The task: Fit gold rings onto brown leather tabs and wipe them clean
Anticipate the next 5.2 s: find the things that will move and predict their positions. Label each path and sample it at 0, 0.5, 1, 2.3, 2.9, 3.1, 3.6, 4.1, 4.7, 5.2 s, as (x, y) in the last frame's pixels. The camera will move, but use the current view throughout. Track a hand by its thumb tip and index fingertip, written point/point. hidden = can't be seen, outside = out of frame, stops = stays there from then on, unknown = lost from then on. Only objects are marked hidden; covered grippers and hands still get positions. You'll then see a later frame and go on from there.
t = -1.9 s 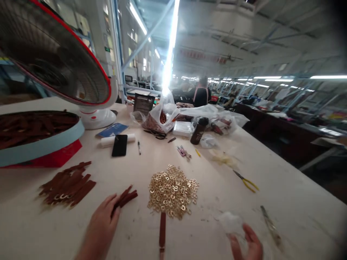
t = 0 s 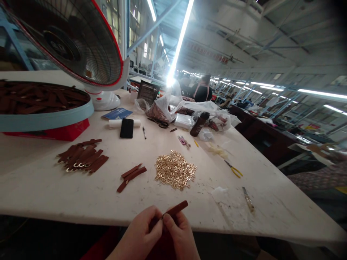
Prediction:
brown leather tab: (176, 209) (177, 213) (176, 211) (161, 200) (162, 202) (160, 202) (157, 201) stops
small white plastic bottle: (220, 194) (220, 194) (220, 194) (218, 194) (169, 219) (163, 217) (160, 215) (160, 217) (158, 218) (162, 216)
left hand: (163, 219)/(161, 228) (162, 221)/(158, 231) (164, 221)/(160, 230) (159, 208)/(152, 220) (155, 217)/(155, 224) (153, 217)/(155, 223) (150, 215)/(150, 224) (151, 215)/(150, 225) (151, 216)/(149, 224) (149, 212)/(145, 226)
right hand: (165, 216)/(164, 214) (165, 218)/(163, 219) (166, 216)/(162, 219) (212, 194)/(213, 195) (173, 223)/(169, 215) (173, 218)/(167, 212) (174, 217)/(165, 211) (174, 216)/(167, 212) (172, 218)/(164, 213) (170, 223)/(164, 219)

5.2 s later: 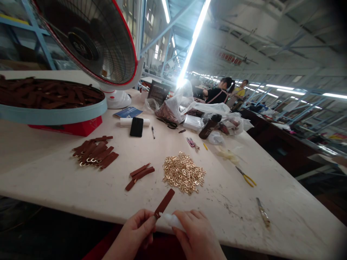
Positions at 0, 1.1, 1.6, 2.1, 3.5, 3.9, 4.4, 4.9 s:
brown leather tab: (165, 203) hidden hidden (180, 227) (168, 213) (110, 159) stops
brown leather tab: (144, 173) (144, 173) (144, 173) (144, 173) (144, 173) (144, 173) (147, 176) (139, 189)
small white plastic bottle: (173, 221) (216, 210) (214, 209) stops
right hand: (178, 228)/(173, 223) (209, 208)/(213, 207) unknown

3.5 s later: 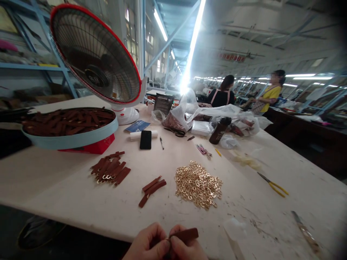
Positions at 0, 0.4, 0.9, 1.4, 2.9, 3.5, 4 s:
brown leather tab: (184, 235) (123, 175) stops
brown leather tab: (156, 187) (156, 187) (160, 190) (152, 206) (162, 225) (174, 231) (185, 230)
small gold ring: hidden hidden hidden (174, 216) (171, 241) stops
left hand: (169, 234)/(161, 242) (128, 186)/(125, 182) (153, 196)/(153, 198) (160, 215)/(158, 214) (169, 233)/(170, 241) (171, 244)/(174, 254) (173, 244)/(173, 251)
right hand: (168, 234)/(167, 237) (182, 217)/(181, 214) (182, 198)/(177, 198) (176, 217)/(177, 219) (173, 241)/(173, 245) (176, 246)/(176, 244) (176, 240)/(173, 238)

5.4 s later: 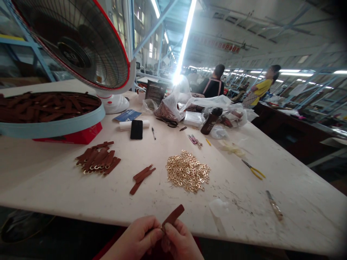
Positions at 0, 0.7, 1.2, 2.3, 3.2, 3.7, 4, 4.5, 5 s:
brown leather tab: (173, 215) (174, 215) (167, 204) (166, 200) (164, 199) (167, 205) (173, 210) (178, 223) (161, 201)
small white plastic bottle: (219, 208) (219, 208) (219, 208) (172, 218) (178, 216) (219, 210) stops
small gold ring: (162, 228) hidden hidden (160, 215) hidden hidden hidden hidden hidden
left hand: (164, 231)/(158, 244) (163, 224)/(160, 232) (160, 213)/(156, 226) (160, 214)/(159, 225) (159, 208)/(156, 221) (159, 215)/(156, 228) (164, 221)/(161, 232) (163, 234)/(161, 242) (144, 207)/(144, 212)
right hand: (165, 224)/(162, 232) (164, 221)/(161, 217) (229, 226)/(232, 225) (181, 221)/(173, 212) (179, 218)/(177, 211) (214, 209)/(221, 206) (221, 226)/(231, 223) (166, 233)/(165, 230) (160, 218)/(160, 216)

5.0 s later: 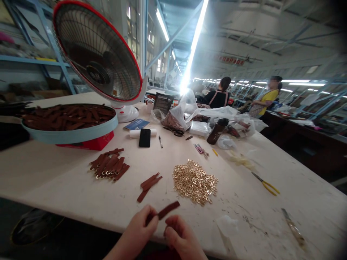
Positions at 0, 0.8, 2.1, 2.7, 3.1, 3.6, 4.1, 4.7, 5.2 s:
brown leather tab: (149, 181) (165, 197) (157, 213) (159, 224) (162, 214) (161, 224) (161, 227) (163, 223) (173, 241)
small gold ring: hidden hidden (184, 213) (177, 221) (171, 239) (174, 234) (174, 232) (173, 244) hidden
left hand: (152, 215)/(152, 219) (156, 198)/(158, 202) (166, 213)/(164, 214) (172, 220)/(170, 222) (169, 225)/(170, 220) (171, 226)/(170, 230) (172, 229)/(173, 237) (177, 237)/(174, 245) (173, 253)/(182, 253)
right hand: (168, 227)/(167, 225) (180, 214)/(182, 204) (188, 212)/(186, 214) (179, 223)/(179, 224) (176, 240)/(175, 246) (174, 234)/(172, 243) (176, 231)/(175, 243) (175, 246)/(174, 248) (179, 252)/(179, 248)

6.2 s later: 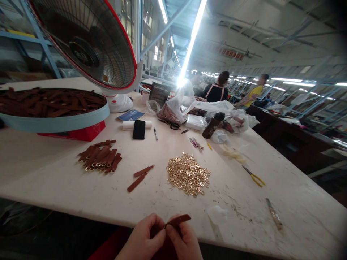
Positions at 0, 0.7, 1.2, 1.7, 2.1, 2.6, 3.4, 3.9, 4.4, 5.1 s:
brown leather tab: (178, 220) (179, 214) (178, 213) (172, 208) (169, 204) (170, 204) (169, 203) (169, 206) (179, 215) (178, 219)
small white plastic bottle: (218, 215) (218, 215) (218, 215) (218, 215) (221, 212) (180, 224) (185, 223) (221, 215) stops
left hand: (166, 228)/(162, 235) (169, 225)/(163, 232) (169, 222)/(166, 229) (165, 217)/(159, 226) (164, 212)/(157, 225) (166, 218)/(162, 228) (164, 215)/(158, 229) (162, 218)/(156, 228) (172, 227)/(165, 237) (163, 226)/(157, 230)
right hand: (168, 225)/(166, 226) (169, 221)/(166, 220) (171, 217)/(165, 214) (232, 235)/(238, 232) (215, 212)/(216, 211) (182, 231)/(176, 219) (184, 227)/(181, 217) (216, 214)/(221, 210) (183, 225)/(176, 227) (164, 227)/(166, 228)

